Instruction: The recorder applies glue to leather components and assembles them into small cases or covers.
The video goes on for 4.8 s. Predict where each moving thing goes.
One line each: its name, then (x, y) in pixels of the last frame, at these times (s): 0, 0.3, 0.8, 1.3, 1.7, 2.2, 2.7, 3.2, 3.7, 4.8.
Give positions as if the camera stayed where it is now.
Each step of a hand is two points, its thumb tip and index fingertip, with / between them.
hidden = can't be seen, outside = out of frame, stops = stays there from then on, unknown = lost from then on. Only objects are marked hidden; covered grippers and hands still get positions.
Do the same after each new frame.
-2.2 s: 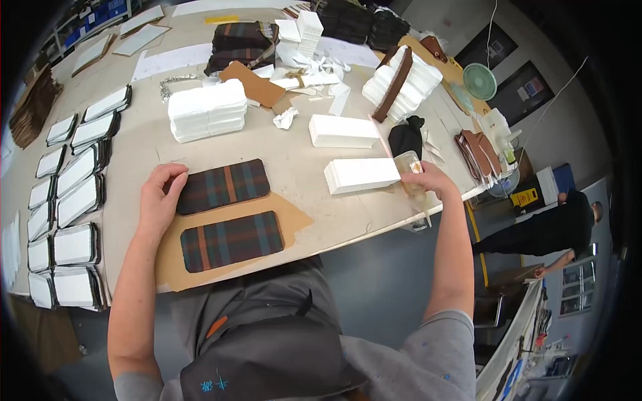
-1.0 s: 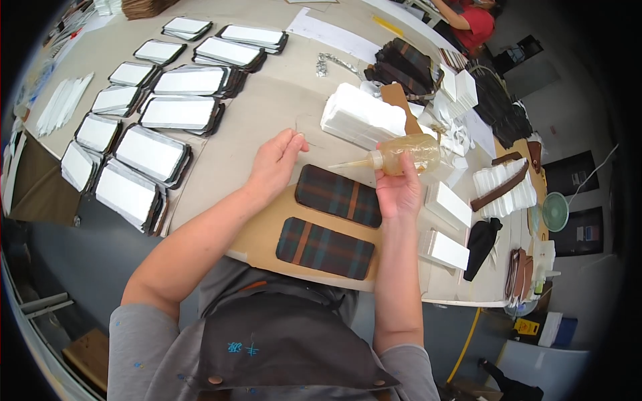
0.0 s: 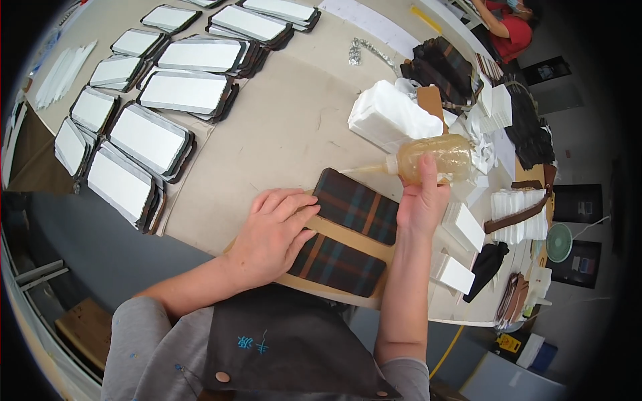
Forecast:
translucent squeeze bottle of amber glue: (432, 160) (422, 158) (420, 159) (416, 163) (424, 180) (419, 164) (422, 165) (451, 188) (466, 205) (470, 217)
left hand: (307, 234)/(316, 209) (308, 231)/(314, 210) (307, 232)/(315, 209) (304, 231)/(314, 210) (298, 225)/(313, 198) (298, 226)/(316, 198) unknown
right hand: (428, 155)/(438, 143) (414, 152)/(425, 142) (416, 153)/(423, 144) (413, 158)/(417, 148) (431, 177)/(418, 164) (392, 165)/(419, 147) (391, 167)/(416, 149) (428, 188)/(448, 174) (444, 203)/(462, 192) (459, 215)/(469, 206)

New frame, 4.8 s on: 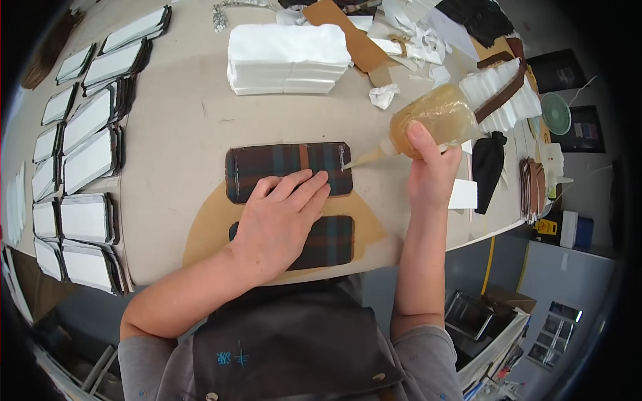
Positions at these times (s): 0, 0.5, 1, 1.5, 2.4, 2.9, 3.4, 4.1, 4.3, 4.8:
translucent squeeze bottle of amber glue: (431, 122) (476, 138) (321, 147) (379, 149) (560, 222) (461, 171) (343, 159) (329, 177) (325, 194) (328, 188)
left hand: (310, 216)/(323, 188) (279, 207)/(293, 187) (227, 204)/(231, 194) (225, 201)/(230, 192) (221, 199)/(225, 191) (257, 256)/(265, 240) (323, 299)/(322, 257) stops
right hand: (414, 127)/(424, 109) (511, 161)/(468, 111) (276, 181)/(309, 114) (342, 174)/(373, 109) (573, 242)/(568, 200) (488, 192)/(448, 134) (326, 171)/(336, 133) (313, 198)/(322, 150) (327, 212)/(315, 165) (286, 218)/(320, 150)

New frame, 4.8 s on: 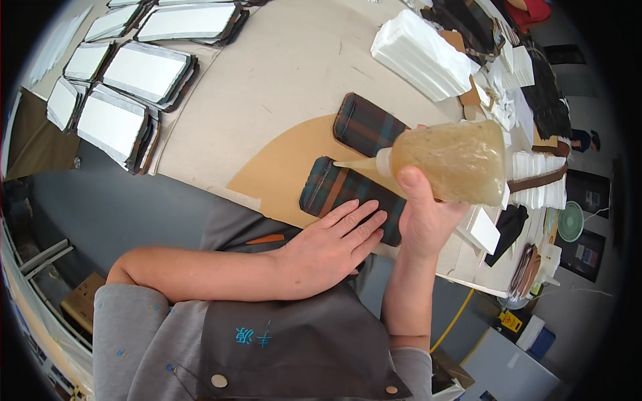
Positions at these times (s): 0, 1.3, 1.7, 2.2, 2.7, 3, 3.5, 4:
translucent squeeze bottle of amber glue: (445, 162) (490, 221) (488, 225) (518, 235) (415, 170) (435, 179) (466, 199) (529, 231)
left hand: (353, 271)/(378, 232) (339, 271)/(374, 234) unknown
right hand: (401, 168)/(446, 133) (471, 220)/(491, 203) (470, 227)/(488, 206) (527, 267)/(507, 198) (367, 201)/(405, 132) (391, 209)/(420, 147) (426, 222)/(448, 171) (534, 250)/(527, 197)

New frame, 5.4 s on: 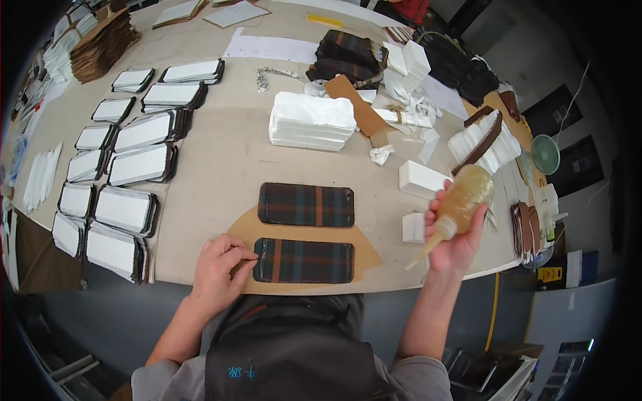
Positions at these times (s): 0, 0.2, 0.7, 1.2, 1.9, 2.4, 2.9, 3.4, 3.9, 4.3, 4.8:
translucent squeeze bottle of amber glue: (462, 202) (482, 227) (472, 235) (478, 233) (478, 233) (478, 233) (478, 233) (465, 233) (476, 136) (458, 135) (456, 139)
left hand: (253, 264)/(254, 259) (250, 262)/(251, 256) (235, 244)/(239, 236) (332, 118)/(337, 115) (323, 111)/(327, 104) (411, 233)/(426, 198) (400, 239)/(416, 198) (433, 208)/(428, 186) (444, 216)/(431, 189) (446, 221)/(433, 192) (447, 224)/(433, 194)
right hand: (484, 204)/(450, 182) (480, 227)/(480, 218) (470, 235)/(486, 225) (364, 128)/(366, 131) (356, 135)/(364, 125) (454, 244)/(464, 216) (444, 242)/(449, 207) (464, 239)/(468, 233) (471, 136)/(470, 126) (451, 131)/(451, 125) (450, 136)/(448, 129)

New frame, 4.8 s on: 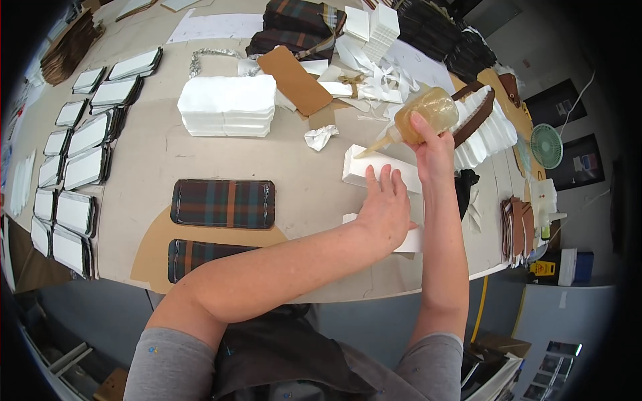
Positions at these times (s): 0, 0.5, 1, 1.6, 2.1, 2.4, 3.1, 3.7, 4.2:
translucent squeeze bottle of amber glue: (425, 117) (449, 115) (443, 119) (460, 134) (485, 154) (482, 158) (481, 170) (436, 143) (469, 165)
left hand: (411, 224)/(396, 186) (408, 222)/(396, 186) (408, 221)/(395, 187) (405, 221)/(394, 182) (400, 213)/(393, 177) (393, 205)/(386, 186) (388, 197)/(388, 181) (342, 135)/(355, 133) (354, 163)/(382, 160)
right hand: (417, 114)/(418, 105) (426, 113)/(442, 100) (416, 117)/(435, 105) (438, 131)/(455, 120) (467, 147)/(481, 141) (469, 149)/(476, 145) (480, 166)/(480, 157) (404, 145)/(422, 130) (444, 163)/(462, 149)

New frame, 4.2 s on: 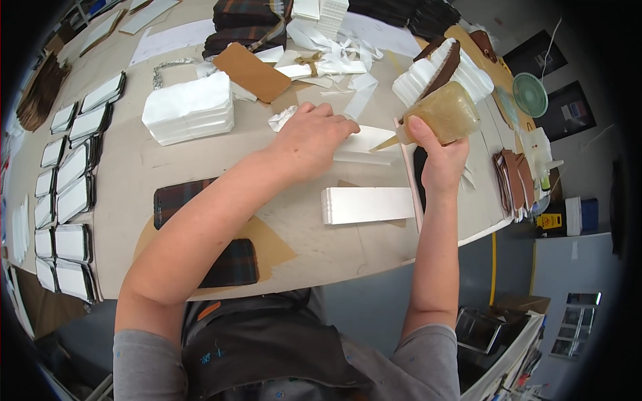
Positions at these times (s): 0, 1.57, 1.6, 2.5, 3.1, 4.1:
translucent squeeze bottle of amber glue: (439, 116) (412, 137) (411, 141) (443, 155) (482, 169) (478, 176)
left hand: (321, 140)/(350, 132) (386, 253)/(388, 212) (386, 253)/(388, 212) (384, 257)/(387, 214) (380, 256)/(386, 212) (376, 250)/(387, 212)
right hand: (413, 119)/(431, 103) (398, 147)/(403, 125) (397, 153)/(401, 129) (414, 162)/(439, 136) (465, 167)/(485, 154) (470, 176)/(476, 163)

